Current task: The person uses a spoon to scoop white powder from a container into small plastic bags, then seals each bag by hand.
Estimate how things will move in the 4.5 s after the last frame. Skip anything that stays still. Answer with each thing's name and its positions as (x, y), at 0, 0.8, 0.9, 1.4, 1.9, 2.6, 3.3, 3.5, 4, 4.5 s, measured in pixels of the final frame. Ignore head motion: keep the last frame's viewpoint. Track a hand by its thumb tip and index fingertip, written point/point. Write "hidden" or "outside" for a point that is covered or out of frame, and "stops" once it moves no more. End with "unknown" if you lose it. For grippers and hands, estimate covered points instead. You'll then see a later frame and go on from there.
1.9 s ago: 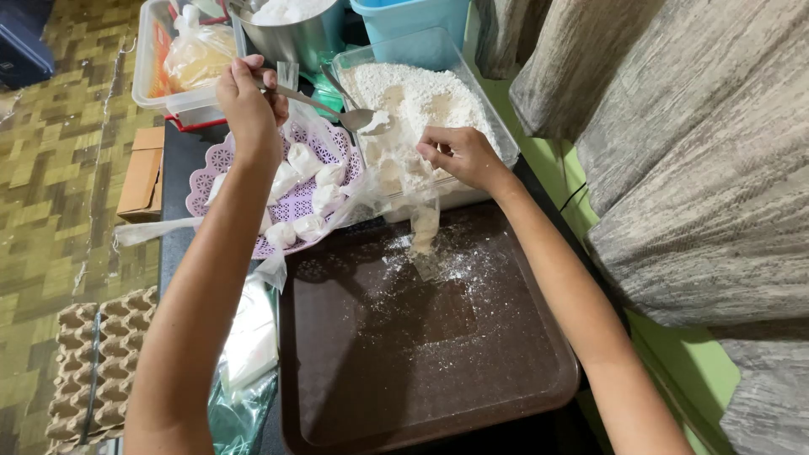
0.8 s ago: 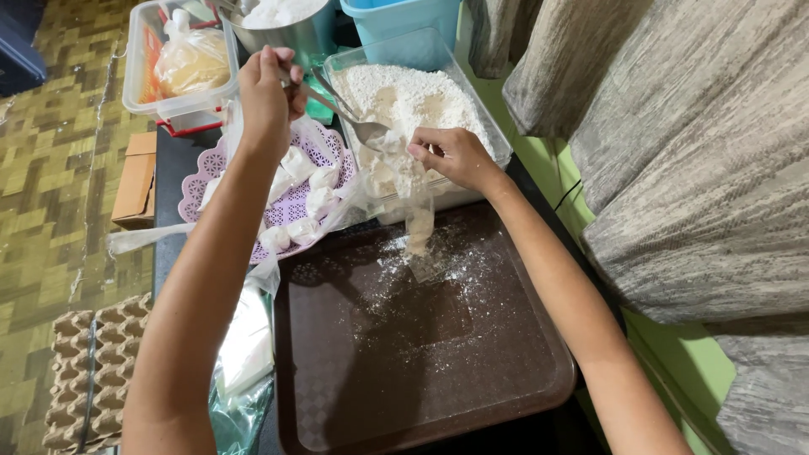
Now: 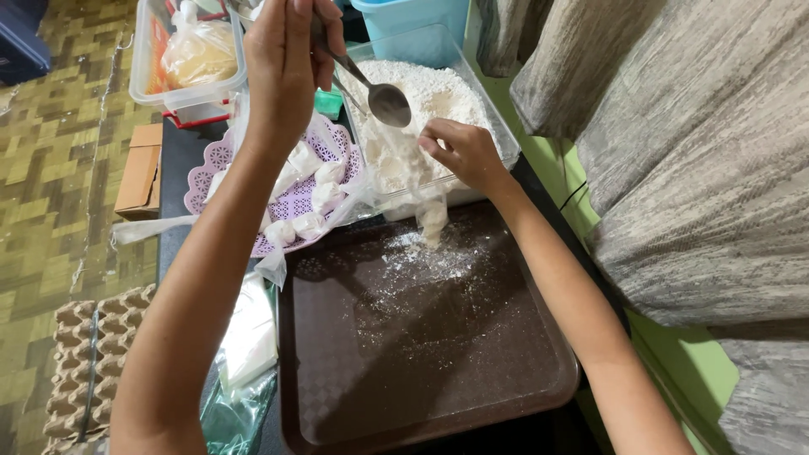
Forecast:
metal spoon: (356, 72) (318, 85) (341, 112) (359, 143) (333, 123) (321, 110) (325, 102) (323, 106) (317, 114) (330, 112)
left hand: outside/(331, 20) (236, 38)/(270, 54) (293, 67)/(316, 80) (330, 97)/(348, 108) (265, 91)/(288, 90) (238, 63)/(260, 66) (246, 59)/(269, 61) (247, 61)/(270, 65) (240, 66)/(263, 74) (260, 55)/(283, 66)

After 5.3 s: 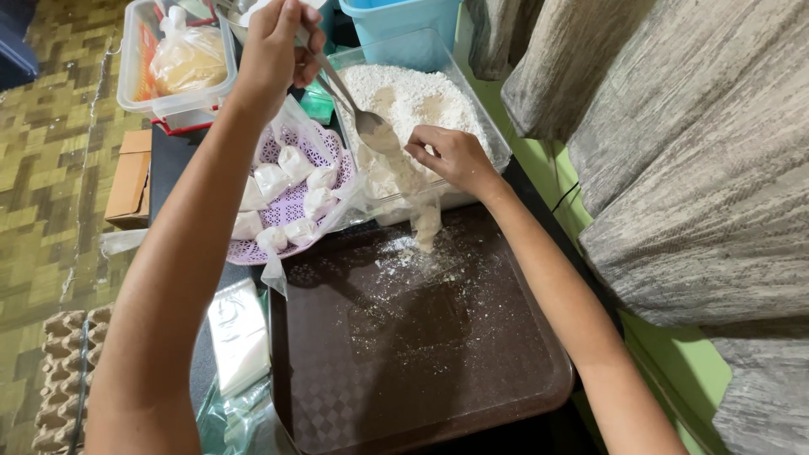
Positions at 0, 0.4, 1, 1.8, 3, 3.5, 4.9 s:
metal spoon: (341, 88) (347, 80) (338, 82) (343, 76) (316, 81) (362, 157) hidden
left hand: outside/(317, 22) outside/(320, 21) (283, 1)/(306, 24) outside/(318, 28) (248, 20)/(278, 46) (338, 117)/(351, 125) (387, 121)/(381, 121)

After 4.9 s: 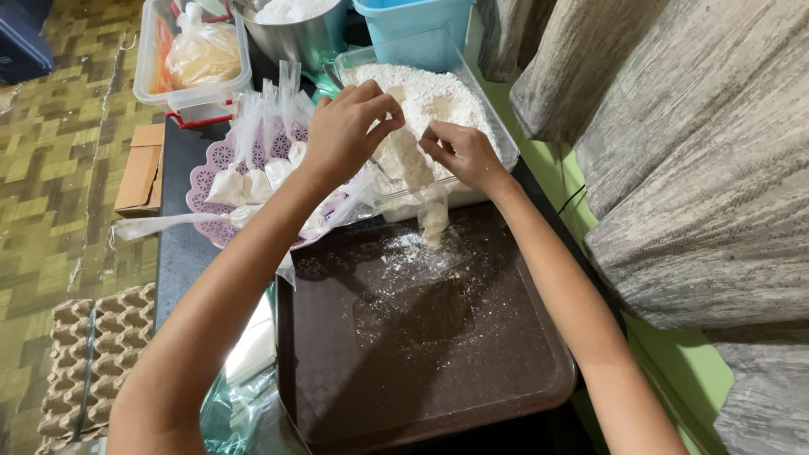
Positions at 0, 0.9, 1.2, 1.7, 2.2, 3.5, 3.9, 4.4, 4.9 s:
small plastic bag of white powder: (427, 196) (423, 198) (424, 199) (417, 193) (419, 204) (420, 223) (398, 211) (367, 190) (385, 187)
left hand: (401, 120)/(395, 120) (414, 136)/(404, 135) (415, 143)/(409, 143) (409, 129)/(402, 122) (411, 125)/(411, 125) (408, 172)/(411, 176) (383, 141)/(379, 146) (343, 68)/(328, 34) (301, 153)/(293, 122)
right hand: (419, 144)/(433, 151) (434, 121)/(426, 150) (435, 127)/(430, 156) (434, 168)/(448, 166) (456, 123)/(444, 157) (447, 126)/(440, 160) (451, 197)/(425, 164) (382, 281)/(353, 226) (369, 237)/(358, 215)

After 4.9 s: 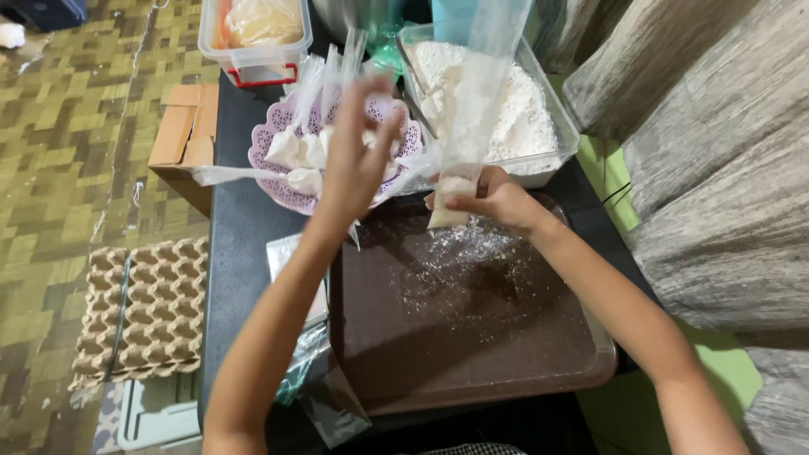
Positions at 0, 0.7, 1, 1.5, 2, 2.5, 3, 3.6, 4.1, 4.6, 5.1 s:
small plastic bag of white powder: (463, 158) (481, 181) (478, 190) (473, 220) (465, 230) (460, 219) (481, 244) (463, 205) (459, 167) (448, 279) (443, 175)
left hand: (400, 114)/(395, 83) (471, 196)/(470, 193) (465, 212)/(467, 212) (475, 174)/(496, 194) (392, 139)/(403, 166) (327, 103)/(344, 131) (478, 229)/(475, 197) (428, 196)/(421, 207) (481, 196)/(483, 222) (466, 222)/(450, 243) (436, 172)/(427, 190)
right hand: (446, 204)/(428, 184) (454, 202)/(441, 172) (483, 202)/(462, 209) (462, 223)/(462, 242) (460, 222)/(472, 248) (468, 216)/(473, 243) (494, 244)/(475, 242) (472, 208)/(460, 209) (464, 152)/(457, 149) (444, 264)/(436, 273) (442, 161)/(439, 140)

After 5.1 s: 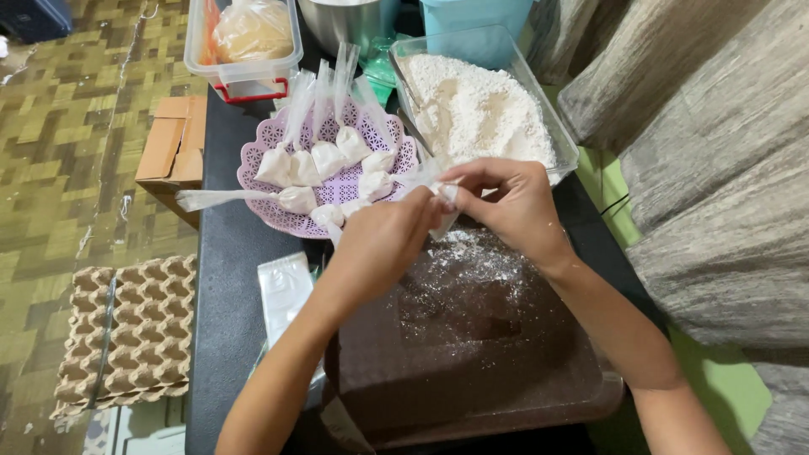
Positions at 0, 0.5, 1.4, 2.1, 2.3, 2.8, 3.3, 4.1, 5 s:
small plastic bag of white powder: (442, 207) (439, 195) (450, 251) (447, 241) (436, 232) (428, 251) (435, 229) (429, 224) (453, 234)
left hand: (435, 205)/(426, 223) (434, 224)/(431, 230) (462, 262)/(447, 235) (440, 259)/(433, 238) (448, 218)/(426, 214) (455, 227)/(433, 215) (448, 197)/(440, 192) (439, 188)/(440, 190) (470, 213)/(475, 229)
right hand: (442, 193)/(438, 172) (439, 187)/(446, 125) (442, 249)/(467, 226) (447, 234)/(478, 198) (437, 220)/(479, 185) (460, 221)/(477, 182) (459, 189)/(484, 170) (464, 163)/(465, 159) (468, 165)/(461, 164)

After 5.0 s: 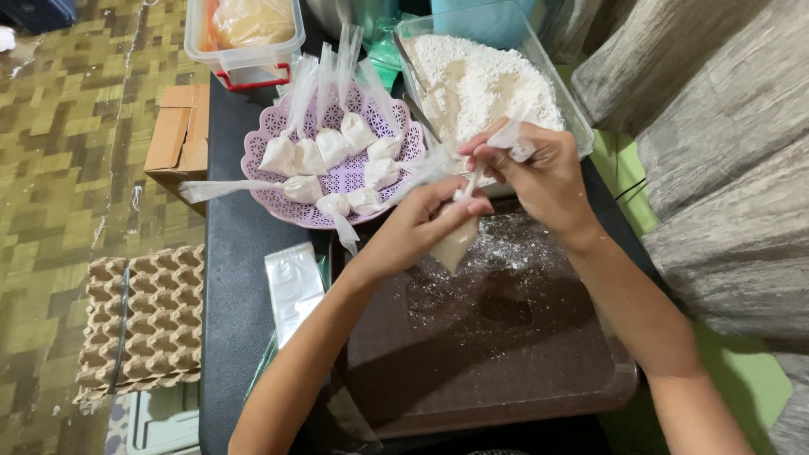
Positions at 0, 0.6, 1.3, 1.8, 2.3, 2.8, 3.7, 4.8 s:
small plastic bag of white powder: (459, 225) (479, 225) (476, 222) (483, 201) (466, 192) (464, 187) (306, 145) (309, 165)
left hand: (477, 203)/(482, 220) (490, 201)/(502, 218) (492, 208)/(496, 216) (500, 232)/(493, 205) (485, 222)/(474, 191) (475, 208)/(465, 186) (318, 151)/(296, 135) (379, 216)/(384, 210)
right hand: (475, 152)/(467, 152) (486, 145)/(477, 150) (498, 129)/(490, 133) (535, 92)/(518, 97) (466, 186)/(471, 165) (463, 167)/(469, 159) (511, 212)/(514, 210) (502, 271)/(507, 272)

